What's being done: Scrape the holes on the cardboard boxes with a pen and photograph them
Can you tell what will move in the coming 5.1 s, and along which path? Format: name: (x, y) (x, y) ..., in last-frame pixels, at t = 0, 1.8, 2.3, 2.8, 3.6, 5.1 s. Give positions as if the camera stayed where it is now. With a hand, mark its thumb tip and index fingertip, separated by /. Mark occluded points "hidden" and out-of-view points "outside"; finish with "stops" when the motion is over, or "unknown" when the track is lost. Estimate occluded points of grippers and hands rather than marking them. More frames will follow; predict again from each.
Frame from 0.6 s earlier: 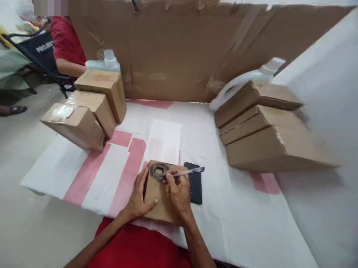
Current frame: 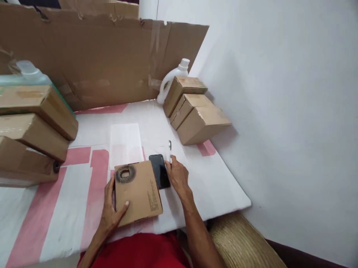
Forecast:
clear pen with black cap: (170, 153) (173, 168) stops
black smartphone: (160, 171) (121, 196) (123, 194) (138, 182) (161, 172) (163, 172)
flat cardboard box with circled hole: (138, 192) hidden hidden hidden (139, 191) outside
right hand: (166, 161)/(168, 158) (127, 183)/(112, 193) (130, 182)/(113, 192) (149, 172)/(132, 180) (165, 171)/(164, 170) (37, 230)/(18, 214)

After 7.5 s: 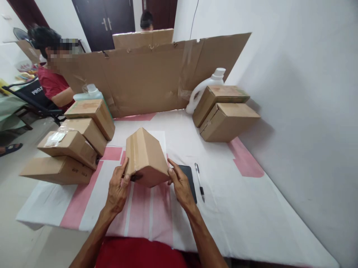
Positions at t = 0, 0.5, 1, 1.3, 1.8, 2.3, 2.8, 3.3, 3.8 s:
clear pen with black cap: (200, 182) (200, 182) (200, 182) (200, 182) (201, 177) (215, 182) (203, 193) (222, 197) (216, 174)
cardboard box with blackened corner hole: (146, 158) (150, 172) (164, 209) (157, 214) (155, 208) (157, 197) (163, 205) (164, 206) (157, 202)
left hand: (127, 173)/(127, 158) (121, 166)/(129, 153) (151, 196)/(147, 170) (145, 188)/(151, 175) (145, 179)/(146, 168) (150, 187)/(141, 156) (157, 193)/(148, 160) (155, 197)/(146, 163) (147, 192)/(139, 160)
right hand: (168, 168)/(166, 160) (171, 186)/(167, 178) (168, 181)/(177, 159) (158, 185)/(155, 176) (199, 175)/(200, 173) (207, 181)/(209, 188) (164, 187)/(160, 185) (177, 185)/(172, 185) (206, 169)/(209, 174)

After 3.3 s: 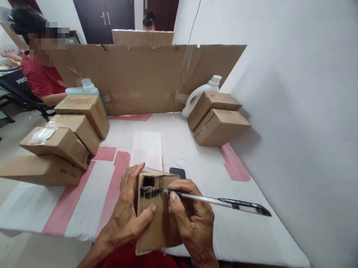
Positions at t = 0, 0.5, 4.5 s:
clear pen with black cap: (215, 201) (209, 177) (196, 186)
cardboard box with blackened corner hole: (158, 211) (153, 206) (141, 185)
left hand: (151, 203)/(142, 166) (143, 197)/(135, 163) unknown
right hand: (175, 191)/(171, 191) (202, 173)/(204, 179) (149, 203)/(150, 183)

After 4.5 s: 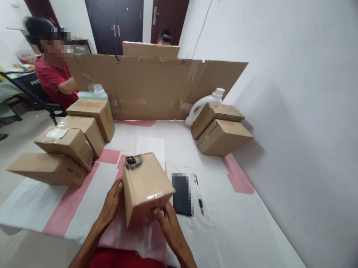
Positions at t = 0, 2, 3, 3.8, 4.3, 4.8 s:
cardboard box with blackened corner hole: (147, 189) hidden (38, 195) stops
taped cardboard box with torn corner: (223, 138) (229, 135) (151, 166) (143, 172) (147, 171) (142, 186)
right hand: (153, 209)/(154, 188) (231, 143)/(236, 136) (166, 166)/(159, 172) (171, 190)/(167, 177) (168, 190)/(163, 179) (169, 197)/(161, 205)

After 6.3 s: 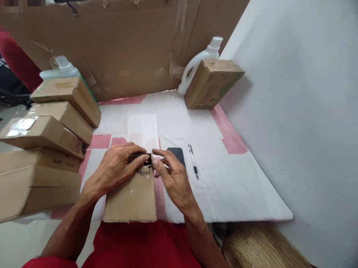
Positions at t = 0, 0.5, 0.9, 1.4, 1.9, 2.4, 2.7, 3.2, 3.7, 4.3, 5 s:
clear pen with black cap: (193, 162) (195, 159) (213, 154) (193, 163) (188, 163) (241, 151) (195, 163) (195, 167) stops
black smartphone: (177, 159) (177, 159) (177, 159) (177, 159) (177, 159) (177, 159) (177, 159) (173, 163) (184, 164) (135, 210) (167, 197)
taped cardboard box with torn corner: (131, 189) (133, 185) (131, 187) (124, 189) (124, 189) (126, 190) (131, 191) (131, 193) (129, 193) (110, 206) (124, 198)
left hand: (146, 156)/(148, 154) (140, 158)/(145, 148) (136, 157)/(144, 155) (135, 159)/(142, 156) (134, 160)/(142, 156) (133, 160)/(141, 157) stops
right hand: (155, 158)/(151, 152) (197, 168)/(199, 171) (192, 157)/(191, 158) (155, 159)/(153, 158) (153, 165)/(149, 166) (197, 156)/(200, 160) (196, 171)/(198, 176) (168, 171)/(181, 166) (185, 167)/(178, 161) (168, 181)/(129, 197) (195, 175)/(158, 185)

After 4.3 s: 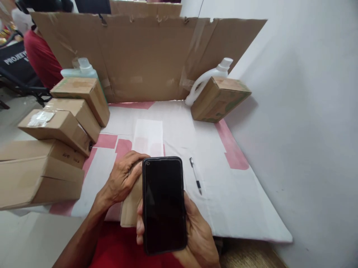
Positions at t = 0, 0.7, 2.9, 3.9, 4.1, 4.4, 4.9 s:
black smartphone: (164, 205) (188, 198) (183, 181) stops
taped cardboard box with torn corner: (133, 201) (144, 195) (104, 140) (94, 144) stops
cardboard box with green print: (219, 99) (219, 99) (219, 99) (219, 99) (223, 97) (196, 111) (146, 148)
left hand: (144, 162)/(153, 162) (143, 162)/(151, 160) (69, 155)/(72, 146) (218, 100)/(208, 94) (224, 100)/(213, 92) (197, 140)/(187, 119) (148, 183)/(148, 166)
right hand: (180, 185)/(142, 196) (206, 182)/(171, 187) (113, 126)/(112, 136) unknown

